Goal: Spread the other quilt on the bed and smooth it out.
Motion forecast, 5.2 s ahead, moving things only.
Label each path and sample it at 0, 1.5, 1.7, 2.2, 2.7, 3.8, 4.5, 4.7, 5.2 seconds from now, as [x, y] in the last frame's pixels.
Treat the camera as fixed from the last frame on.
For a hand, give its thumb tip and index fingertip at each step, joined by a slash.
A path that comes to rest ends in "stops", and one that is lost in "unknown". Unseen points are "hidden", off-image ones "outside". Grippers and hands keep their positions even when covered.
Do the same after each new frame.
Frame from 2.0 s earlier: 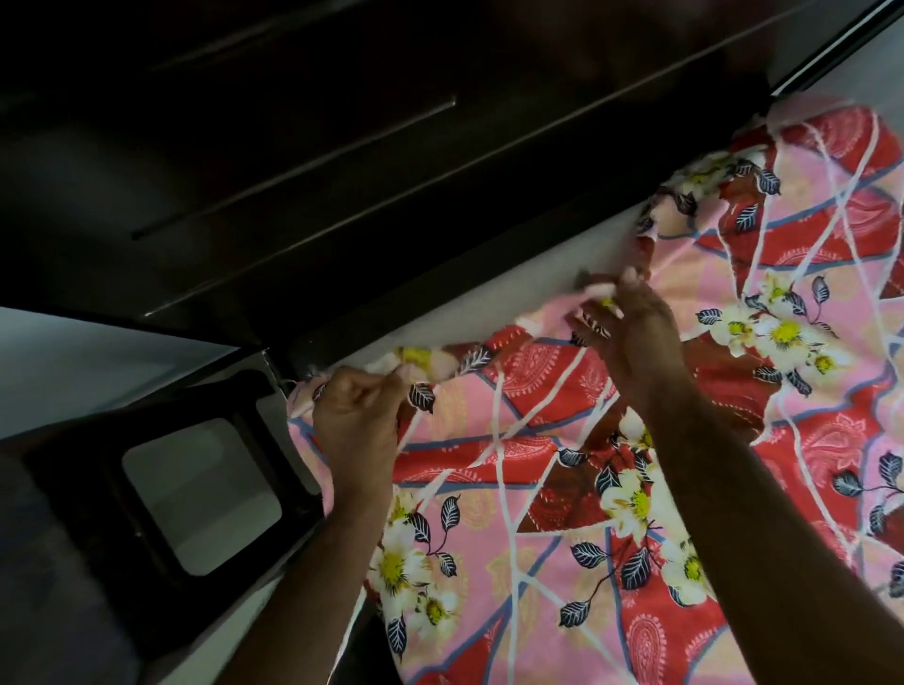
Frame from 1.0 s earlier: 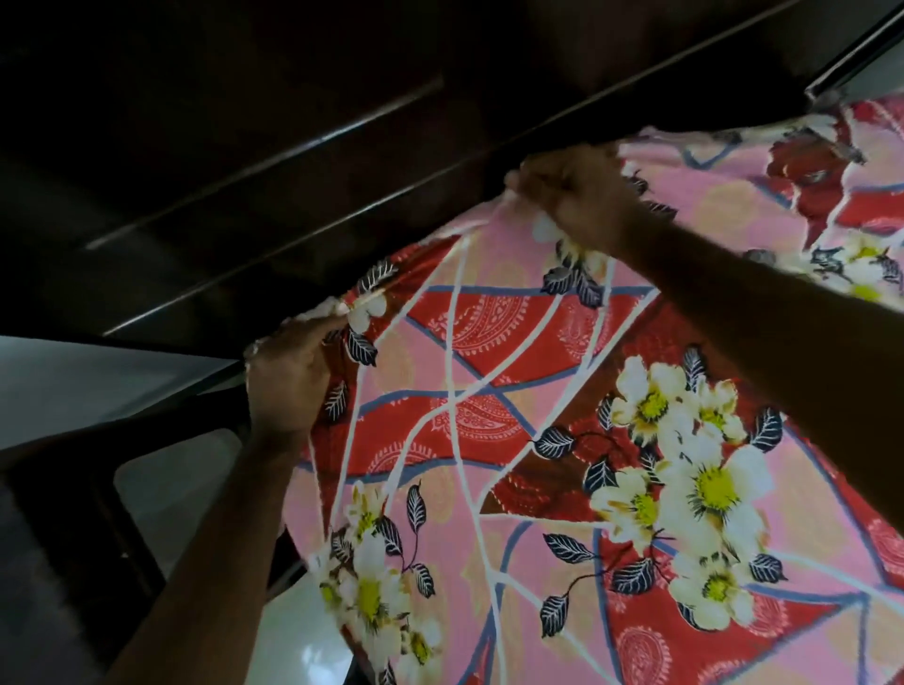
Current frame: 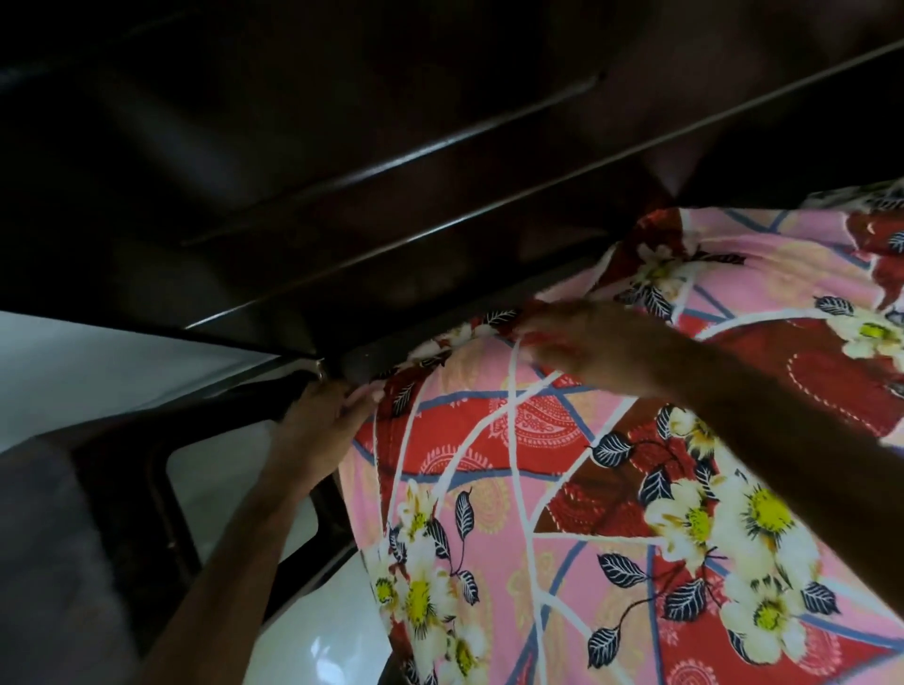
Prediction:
pink and red floral quilt: [621, 466] [577, 487] [577, 469] [577, 468] [623, 475] outside outside outside outside
left hand: [385, 385]/[359, 406] [432, 381]/[425, 373] [414, 358]/[421, 383] [361, 394]/[374, 427] [360, 422]/[342, 408] outside outside outside outside
right hand: [530, 339]/[527, 329] [437, 369]/[447, 356] unknown

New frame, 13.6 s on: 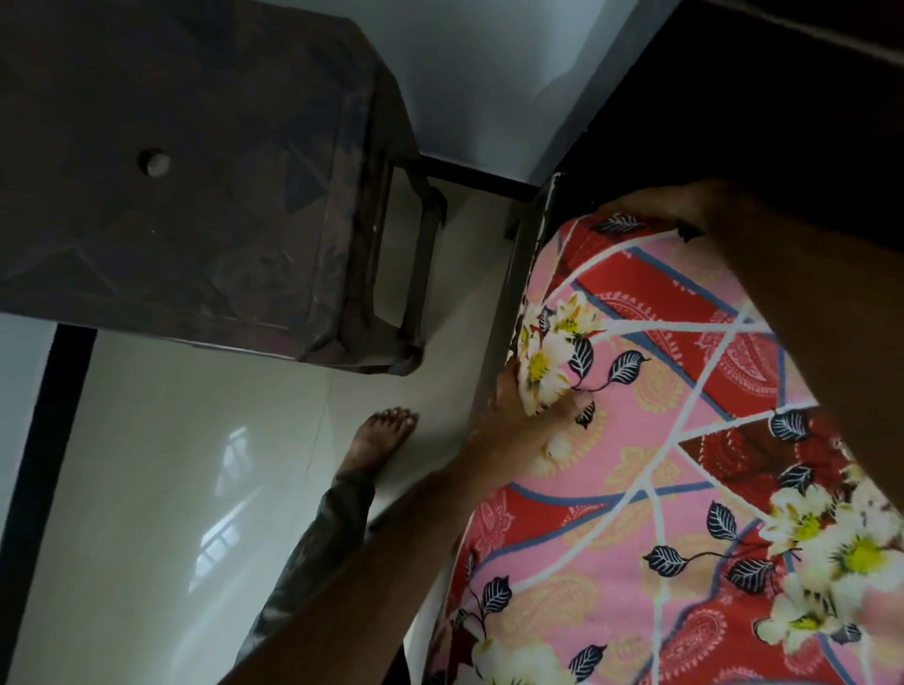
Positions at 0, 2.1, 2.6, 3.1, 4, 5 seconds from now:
pink and red floral quilt: [678, 466] [677, 527] [746, 581] [757, 629] outside outside
left hand: [590, 400]/[540, 361] [590, 276]/[581, 251] [721, 224]/[681, 231] [711, 266]/[651, 275] outside outside

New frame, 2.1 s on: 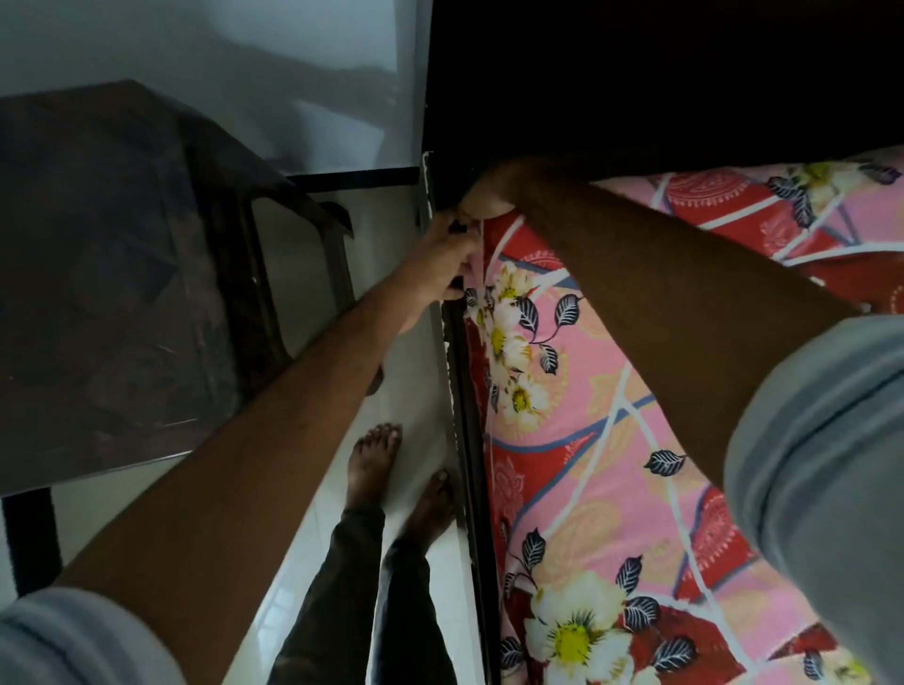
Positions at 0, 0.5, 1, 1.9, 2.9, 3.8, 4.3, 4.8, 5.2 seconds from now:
pink and red floral quilt: [650, 452] [711, 474] [736, 505] outside outside outside outside outside outside
left hand: [487, 245]/[473, 221] [586, 150]/[558, 168] [592, 194]/[547, 220] outside outside outside outside outside outside

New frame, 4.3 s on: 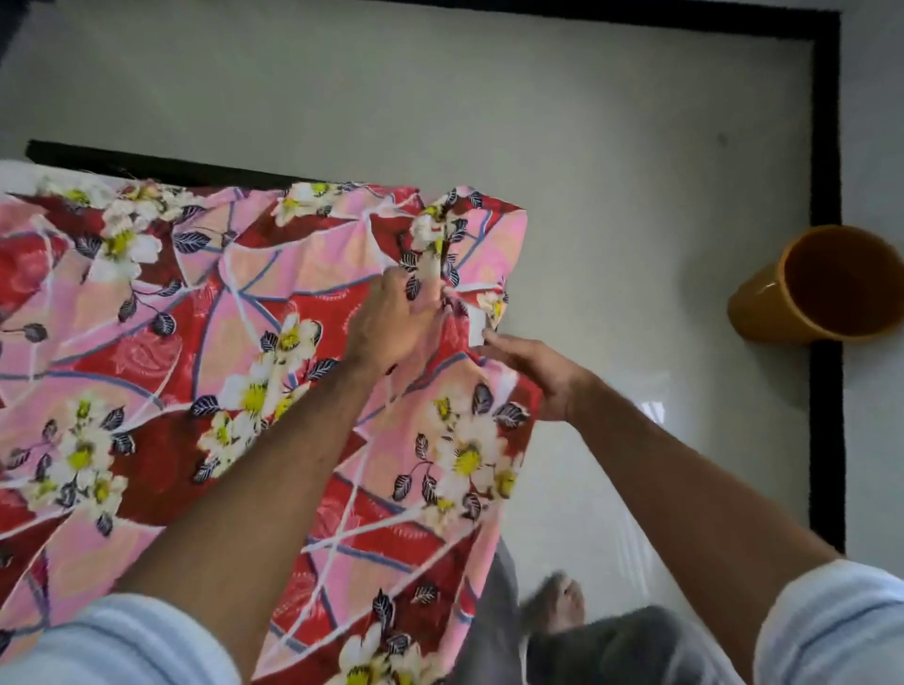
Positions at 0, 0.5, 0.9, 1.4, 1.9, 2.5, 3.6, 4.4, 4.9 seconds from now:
pink and red floral quilt: [254, 403] [349, 348] [374, 331] [380, 323] [248, 348] [115, 682] outside outside outside
left hand: [436, 298]/[403, 281] [443, 246]/[428, 247] [429, 222]/[403, 200] [376, 182]/[375, 172] [345, 288]/[326, 261] outside/[264, 648] outside outside outside
right hand: [479, 342]/[453, 365] [594, 282]/[606, 270] [563, 307]/[547, 339] [626, 318]/[600, 298] [495, 271]/[508, 264] [435, 451]/[423, 395] outside outside outside

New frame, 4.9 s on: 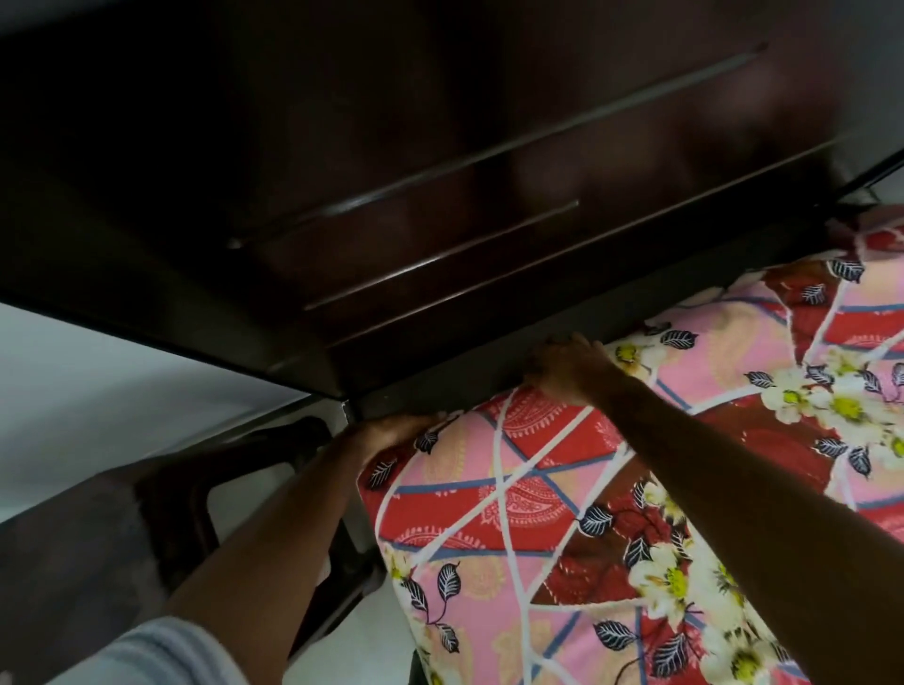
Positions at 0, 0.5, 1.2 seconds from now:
pink and red floral quilt: [650, 494] [645, 487] [638, 458]
left hand: [452, 415]/[438, 450] [438, 416]/[425, 417] [361, 379]/[362, 374]
right hand: [527, 379]/[531, 365] [501, 374]/[510, 356] [491, 290]/[484, 280]

